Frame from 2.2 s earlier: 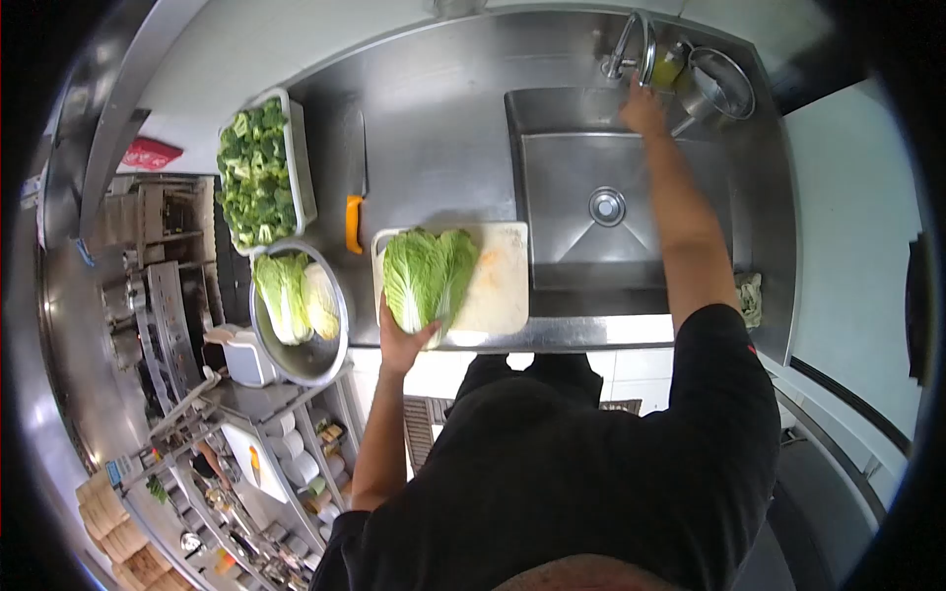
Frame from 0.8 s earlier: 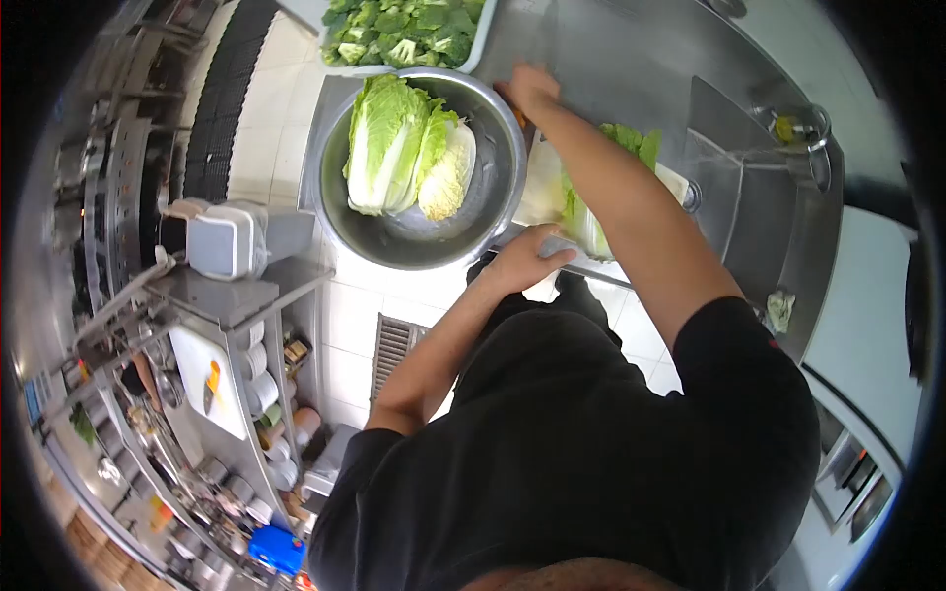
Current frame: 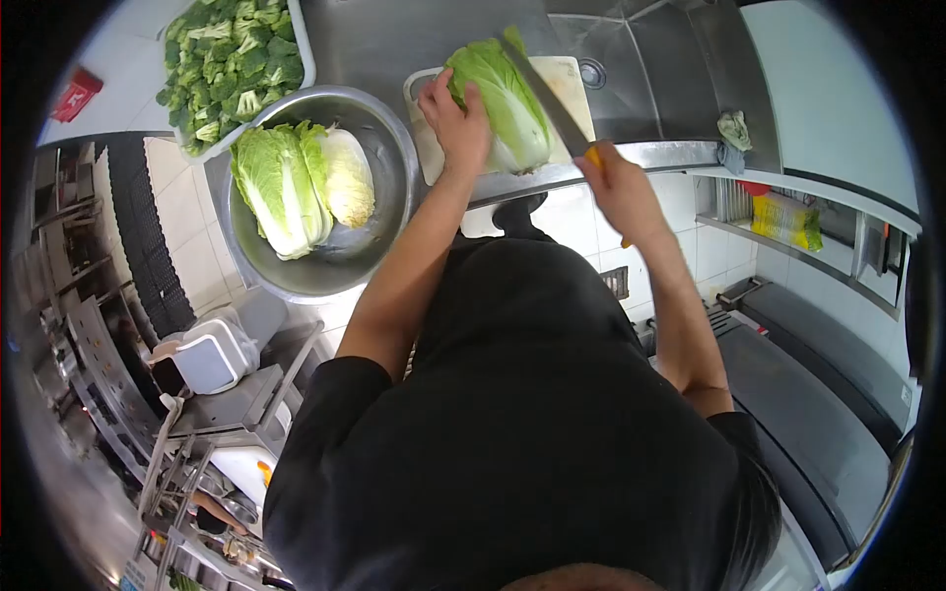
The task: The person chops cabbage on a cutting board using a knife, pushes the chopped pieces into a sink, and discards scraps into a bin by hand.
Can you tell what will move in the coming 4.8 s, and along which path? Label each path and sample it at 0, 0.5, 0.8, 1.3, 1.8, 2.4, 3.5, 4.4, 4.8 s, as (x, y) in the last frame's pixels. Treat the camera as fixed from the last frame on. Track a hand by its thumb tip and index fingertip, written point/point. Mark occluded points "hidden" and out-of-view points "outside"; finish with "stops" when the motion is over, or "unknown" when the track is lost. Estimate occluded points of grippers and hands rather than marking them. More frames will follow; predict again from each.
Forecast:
orange-handled long knife: (565, 121) (547, 129) (530, 109) (557, 156) (540, 158) (538, 170) (538, 180) (535, 173) (533, 170)
napa cabbage: (506, 103) (515, 103) (510, 103) (512, 106) (517, 105) (520, 106) (523, 95) (518, 88) (535, 86)
napa cabbage half: hidden hidden hidden hidden hidden hidden (468, 95) (461, 95) (445, 86)
left hand: (476, 89)/(446, 72) (492, 81)/(462, 67) (495, 83)/(468, 68) (494, 85)/(464, 68) (494, 87)/(468, 70) (520, 95)/(454, 70) (516, 127)/(468, 102) (506, 134)/(453, 116) (481, 107)/(450, 86)
right hand: (578, 162)/(593, 153) (562, 168)/(581, 165) (538, 134)/(554, 132) (573, 194)/(591, 190) (548, 188)/(562, 189) (547, 196)/(557, 194) (555, 214)/(559, 210) (528, 156)/(532, 147) (548, 208)/(558, 202)

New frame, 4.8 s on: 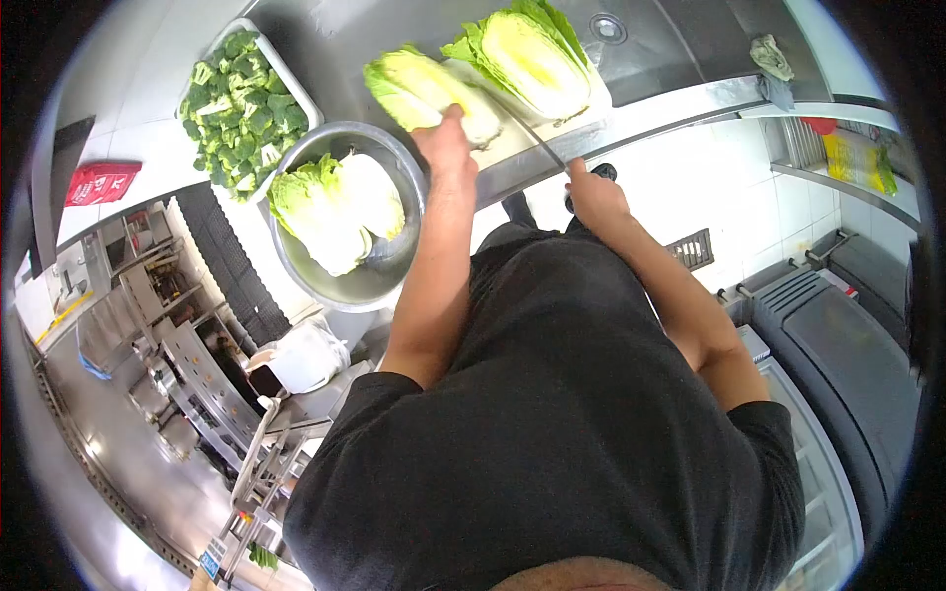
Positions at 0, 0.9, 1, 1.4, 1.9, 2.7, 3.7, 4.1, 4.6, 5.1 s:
orange-handled long knife: (547, 149) (621, 112) (620, 113) (628, 93) (656, 97) (618, 65) (549, 67) (644, 81) (628, 69) (609, 99)
napa cabbage: (529, 62) (529, 62) (520, 52) (496, 83) (458, 107) (534, 85) (513, 103) (486, 123) stops
napa cabbage half: (426, 95) (397, 45) stops
green leaf scraps: hidden hidden hidden hidden hidden hidden (550, 51) (558, 61) (427, 212) (358, 313)
left hand: (462, 106)/(431, 92) (568, 79)/(485, 49) (600, 67)/(508, 52) (524, 38)/(490, 53) (470, 85)/(389, 134) (564, 106)/(536, 46) (552, 108)/(520, 69) (597, 72)/(538, 23) (587, 94)/(578, 76) (329, 353)/(341, 341)
right hand: (570, 186)/(580, 177) (642, 161)/(653, 156) (646, 161)/(655, 153) (671, 127)/(671, 117) (696, 136)/(698, 123) (659, 112)/(668, 106) (602, 107)/(608, 102) (660, 97)/(670, 92) (658, 102)/(667, 100) (620, 119)/(624, 107)

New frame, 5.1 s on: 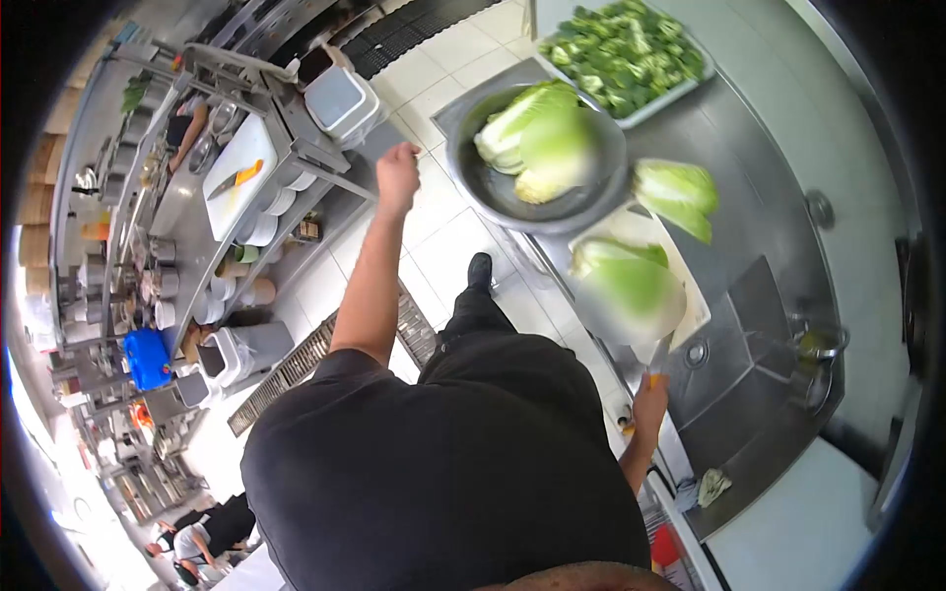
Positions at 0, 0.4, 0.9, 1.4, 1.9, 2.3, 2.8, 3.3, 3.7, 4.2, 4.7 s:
orange-handled long knife: (658, 363) (640, 368) (602, 390) (649, 321) (675, 362) (675, 364) (691, 367) (677, 360) (675, 339) (685, 355) (673, 347)
napa cabbage: (624, 275) (624, 275) (624, 275) (624, 275) (641, 285) (674, 309) (682, 318) (681, 314) (679, 313) (673, 315) (672, 304)
green leaf scraps: (417, 159) (354, 134) (349, 112) hidden hidden hidden hidden hidden hidden hidden hidden
grey swing bin lid: (336, 99) (336, 99) (330, 88) (355, 91) stops
chopped cabbage pieces: hidden hidden hidden hidden hidden hidden hidden hidden (694, 329) (708, 349) (714, 384)
left hand: (406, 141)/(418, 152) (341, 127)/(348, 125) (345, 102)/(340, 106) (370, 94)/(365, 88) (616, 301)/(655, 254) (655, 315)/(702, 301) (689, 320)/(706, 305) (689, 314)/(699, 309) (689, 314)/(698, 309) (688, 314)/(700, 307) (684, 299)/(693, 296)
right hand: (646, 374)/(653, 376) (629, 368)/(636, 373) (622, 343)/(626, 352) (620, 338)/(622, 350) (652, 379)/(652, 388) (652, 379)/(654, 386) (668, 387)/(669, 393) (654, 383)/(657, 390) (655, 355)/(657, 362) (669, 368)/(669, 376) (652, 365)/(658, 372)

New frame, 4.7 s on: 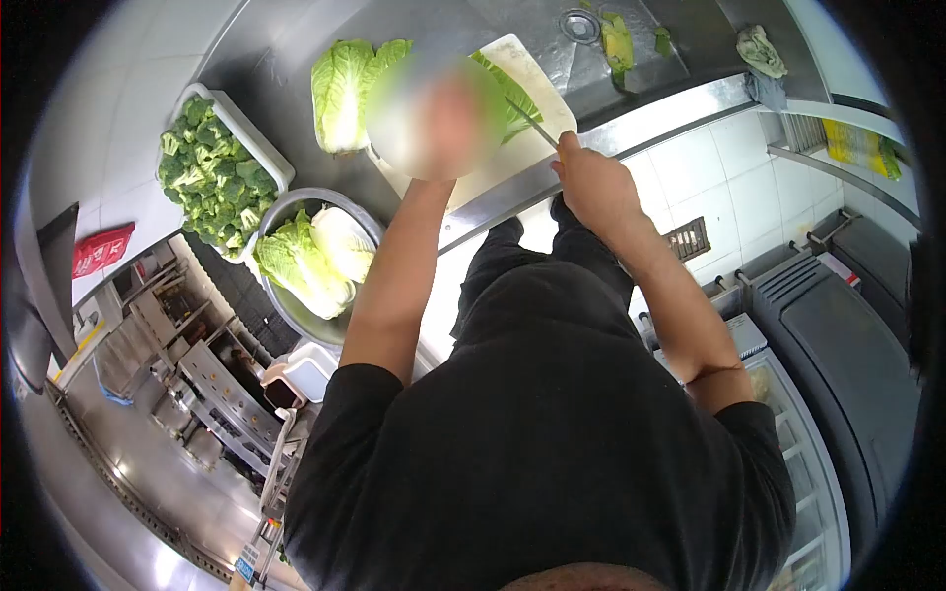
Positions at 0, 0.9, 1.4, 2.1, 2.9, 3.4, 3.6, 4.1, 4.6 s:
orange-handled long knife: (538, 129) (509, 105) (578, 52) (549, 117) (537, 112) (525, 91) (560, 63) (524, 127) (503, 106)
left hand: (475, 96)/(470, 81) (480, 97)/(473, 81) (515, 120)/(483, 62) (506, 120)/(482, 68) (506, 119)/(486, 70) (510, 123)/(481, 72) (493, 127)/(466, 81) (486, 121)/(469, 84) (487, 120)/(469, 83)
right hand: (559, 165)/(573, 154) (525, 139)/(539, 130) (596, 97)/(612, 89) (578, 162)/(590, 153) (556, 146)/(569, 138) (549, 120)/(563, 112) (578, 104)/(596, 98) (553, 176)/(572, 168) (519, 137)/(535, 130)

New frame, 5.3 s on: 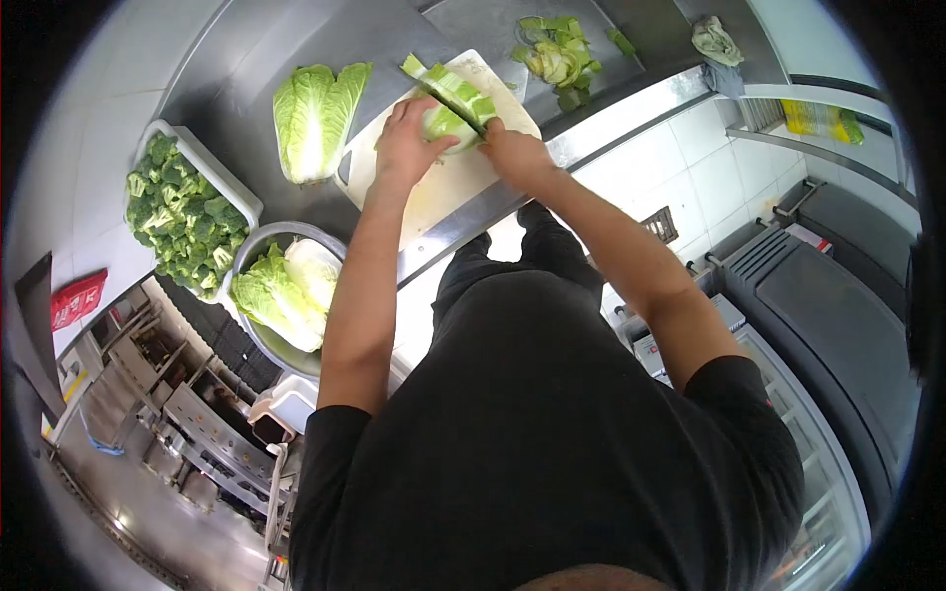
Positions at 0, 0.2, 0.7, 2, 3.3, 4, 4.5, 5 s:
orange-handled long knife: (463, 112) (508, 84) (475, 155) (456, 135) (543, 113) (478, 143) (464, 139) (467, 128)
napa cabbage: (442, 126) (437, 129) (431, 135) (431, 132) (428, 140) (431, 128) stops
left hand: (455, 139)/(433, 103) (452, 144)/(427, 107) (441, 145)/(418, 118) (449, 154)/(420, 114) (457, 156)/(419, 109) (433, 133)/(423, 111) stops
right hand: (482, 147)/(497, 135) (518, 117)/(536, 108) (501, 195)/(518, 183) (488, 168)/(490, 161) (545, 149)/(565, 137) (497, 181)/(515, 178) (481, 177)/(499, 169) (487, 168)/(504, 160)

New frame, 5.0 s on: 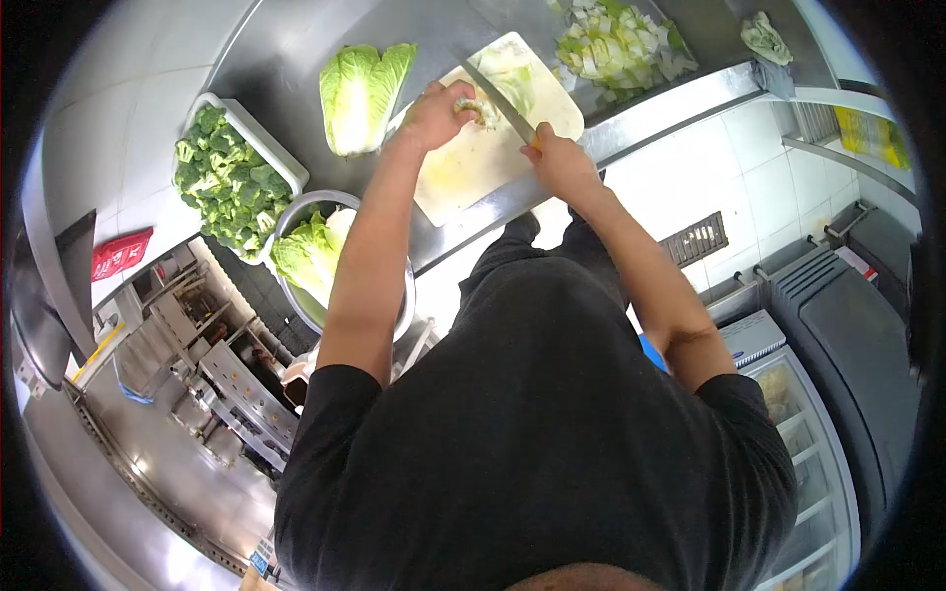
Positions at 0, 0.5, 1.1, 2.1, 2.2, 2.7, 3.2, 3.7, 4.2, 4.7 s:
orange-handled long knife: (507, 109) (490, 120) (515, 102) (510, 109) (513, 126) (484, 117) (557, 76) (677, 30) (499, 111) (499, 107)
napa cabbage: (473, 109) (471, 106) (473, 101) (466, 113) (466, 112) (465, 110) (433, 122) (344, 159) (345, 248) (360, 331)
left hand: (472, 113)/(470, 96) (472, 115)/(468, 99) (474, 130)/(466, 90) (468, 132)/(462, 97) (468, 132)/(462, 96) (467, 133)/(462, 98) (447, 136)/(421, 108) (363, 170)/(322, 165) (363, 250)/(327, 255) (367, 333)/(350, 341)
right hand: (525, 150)/(544, 143) (498, 149)/(515, 142) (533, 138)/(551, 130) (525, 144)/(542, 134) (534, 162)/(551, 152) (494, 143)/(510, 132) (569, 114)/(589, 112) (664, 64)/(687, 78) (527, 139)/(541, 123) (537, 131)/(543, 118)

